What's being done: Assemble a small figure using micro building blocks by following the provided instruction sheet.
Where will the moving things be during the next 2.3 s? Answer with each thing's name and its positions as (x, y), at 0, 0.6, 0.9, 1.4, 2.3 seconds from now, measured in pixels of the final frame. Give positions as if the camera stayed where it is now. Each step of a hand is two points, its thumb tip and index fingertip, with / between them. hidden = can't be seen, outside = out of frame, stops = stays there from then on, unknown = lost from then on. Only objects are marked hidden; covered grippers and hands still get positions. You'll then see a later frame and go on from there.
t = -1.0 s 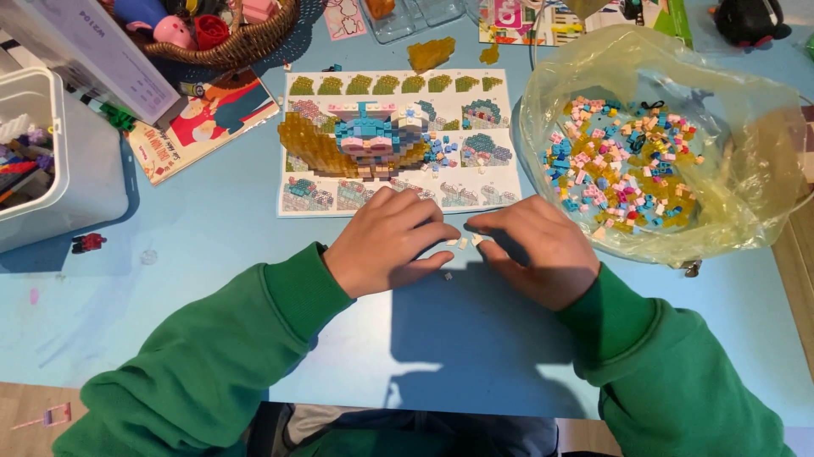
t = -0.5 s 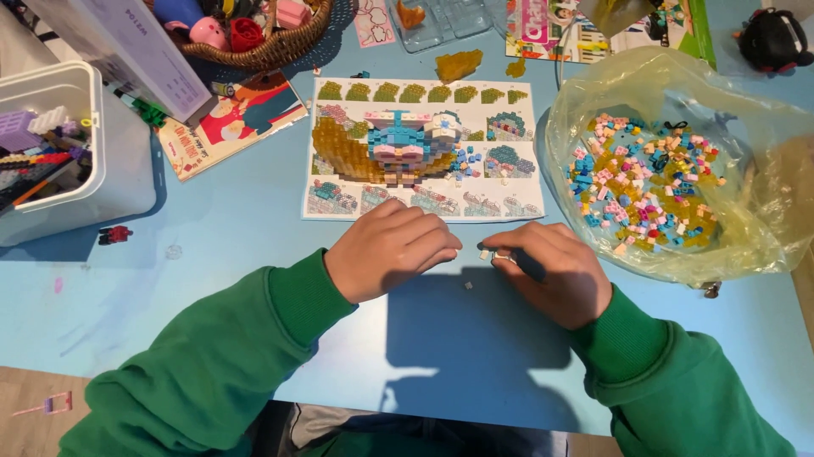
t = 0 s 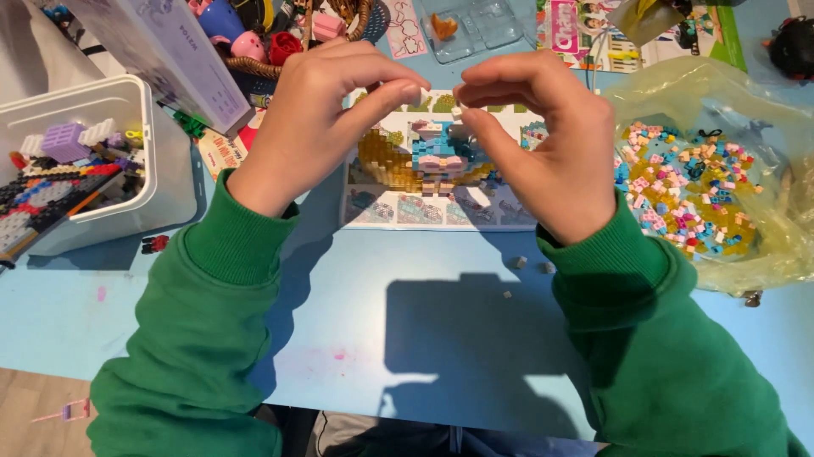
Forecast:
tiny white building block: (424, 95) (422, 99) (429, 105) (436, 110) (434, 121)
tiny white building block: (458, 109) (445, 117) stops
left hand: (414, 89)/(421, 91) (418, 98)/(401, 110) (427, 102)/(397, 107) (440, 120)/(428, 108) (437, 131)/(430, 122)
right hand: (466, 113)/(474, 83) (448, 122)/(454, 94) (447, 123)/(451, 99) stops

